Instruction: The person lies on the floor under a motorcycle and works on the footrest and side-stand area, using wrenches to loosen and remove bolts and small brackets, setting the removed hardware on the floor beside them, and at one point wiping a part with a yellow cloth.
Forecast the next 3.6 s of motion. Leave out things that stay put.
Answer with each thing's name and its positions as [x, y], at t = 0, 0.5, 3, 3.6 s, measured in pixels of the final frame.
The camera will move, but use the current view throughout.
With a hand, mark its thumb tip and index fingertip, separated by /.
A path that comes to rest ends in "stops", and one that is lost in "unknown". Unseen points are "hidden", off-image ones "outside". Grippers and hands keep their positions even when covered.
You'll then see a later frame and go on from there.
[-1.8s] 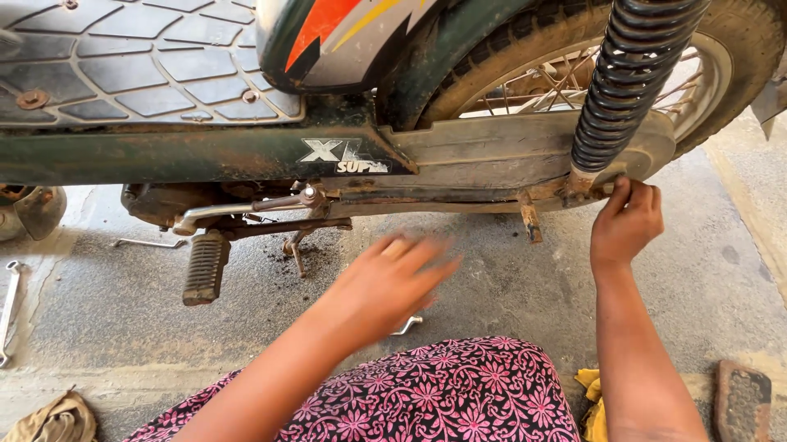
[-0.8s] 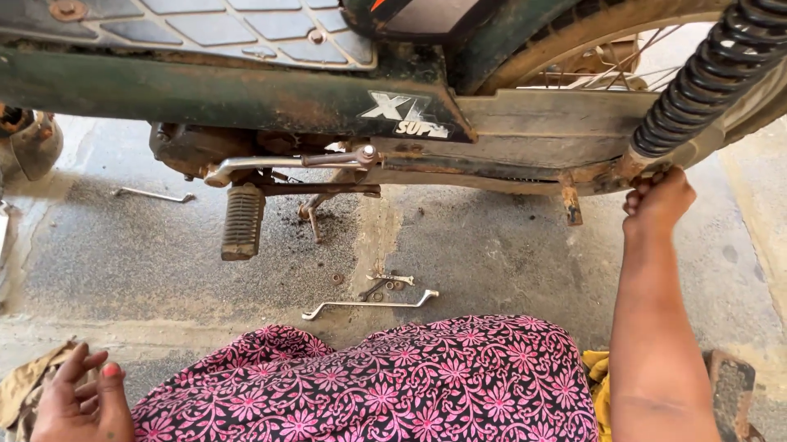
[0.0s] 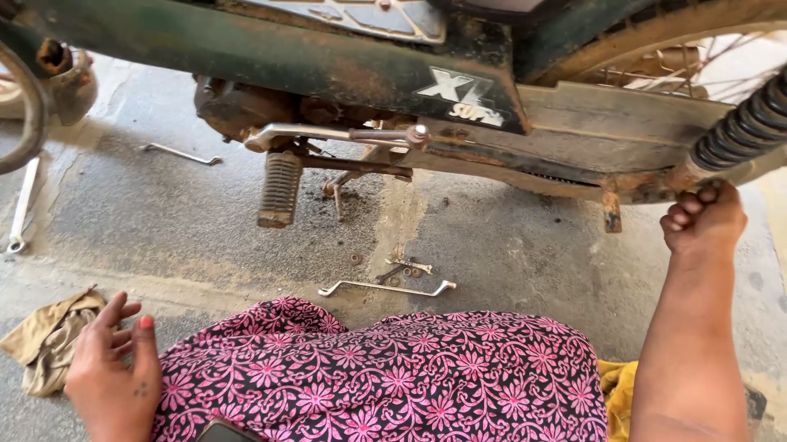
right hand: [732, 176]/[701, 188] [738, 175]/[707, 186] [704, 184]/[703, 187] [712, 188]/[699, 192]

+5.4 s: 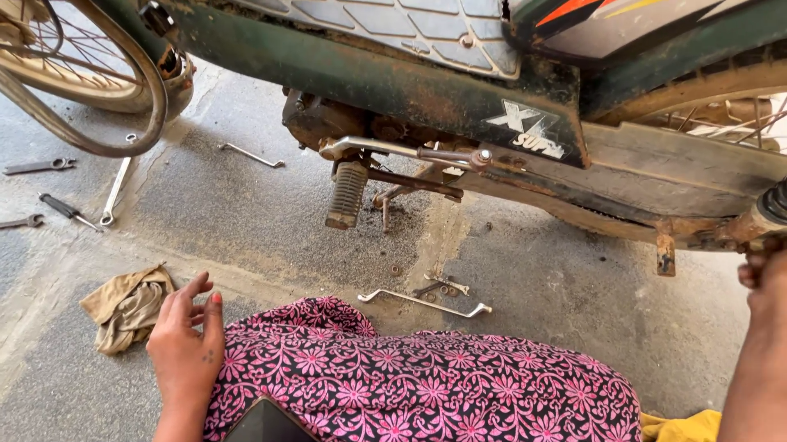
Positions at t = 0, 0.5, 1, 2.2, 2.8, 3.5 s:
left hand: [216, 295]/[203, 275] [212, 290]/[200, 271] [209, 294]/[199, 281] [211, 297]/[195, 289] [215, 292]/[203, 279] [215, 286]/[205, 274]

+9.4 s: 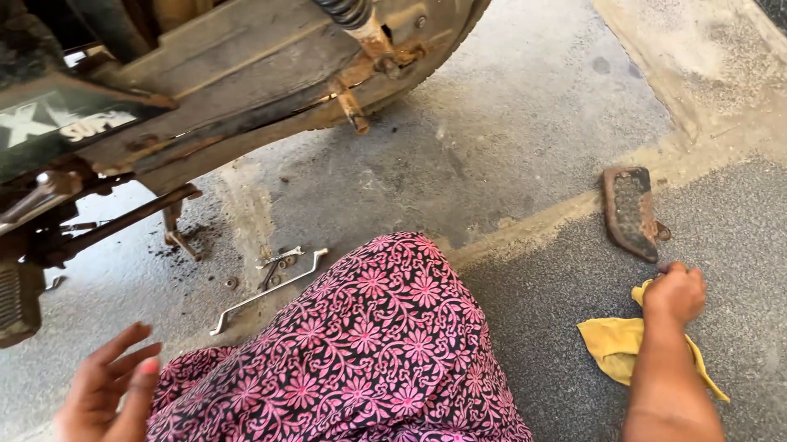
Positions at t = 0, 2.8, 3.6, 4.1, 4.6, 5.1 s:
small dark metal nut: [664, 269] [451, 123] [446, 107] [442, 109] [445, 108] [421, 124]
right hand: [668, 271]/[666, 269] [454, 121]/[453, 111] [451, 99]/[450, 104] [449, 97]/[445, 108] [451, 97]/[447, 110] [410, 118]/[415, 119]

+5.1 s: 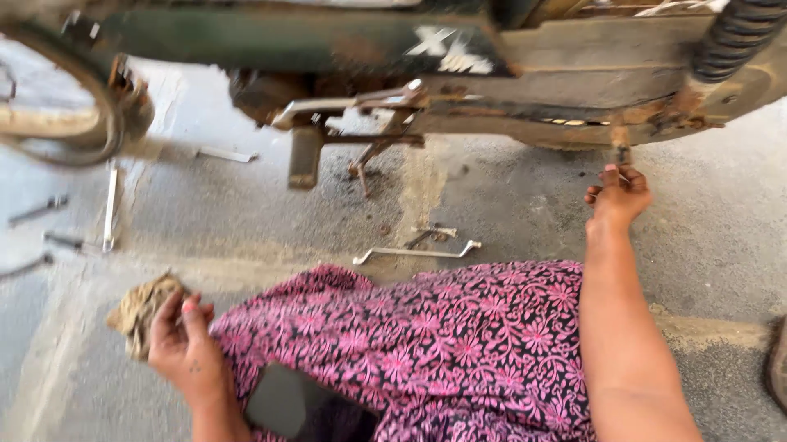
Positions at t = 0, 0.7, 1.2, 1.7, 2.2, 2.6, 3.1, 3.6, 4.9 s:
small dark metal nut: [617, 174] [553, 216] hidden hidden hidden [358, 204] [629, 169] [651, 131] [642, 124]
left hand: [189, 306]/[180, 295] [184, 321]/[178, 305] [121, 324]/[124, 305] [224, 396]/[201, 392] [253, 395]/[228, 389] [219, 381]/[190, 379] [304, 173]/[291, 152] [296, 216]/[242, 188] [302, 216]/[268, 203]
right hand: [611, 165]/[615, 167] [542, 217]/[545, 206] unknown

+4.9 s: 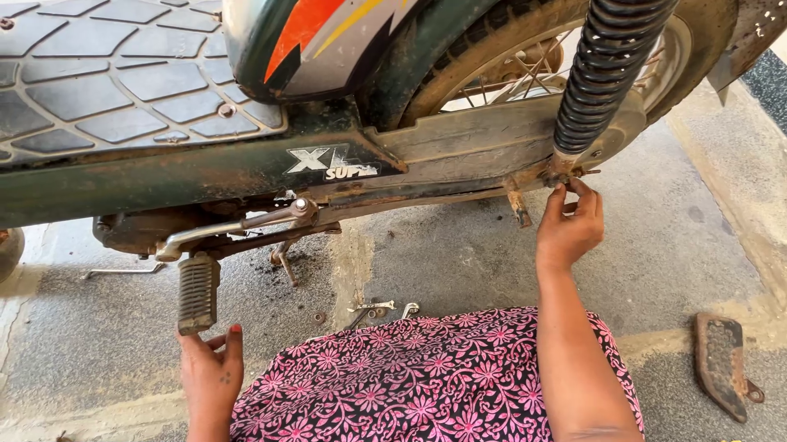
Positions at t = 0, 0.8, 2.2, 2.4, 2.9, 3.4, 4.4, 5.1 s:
small dark metal nut: [564, 182] [568, 180] [568, 184] [569, 183] [570, 184] [572, 179] [577, 179] [582, 181]
left hand: [237, 329]/[195, 323] [240, 328]/[206, 325] [241, 325]/[190, 305] [241, 325]/[191, 305] [243, 319]/[188, 296] stops
right hand: [561, 187]/[570, 184] [565, 183]/[572, 183] [565, 189]/[574, 189] [567, 190]/[577, 186] [569, 193]/[576, 190] [570, 186]/[574, 190] [573, 186]/[578, 187] [581, 191]/[587, 193]

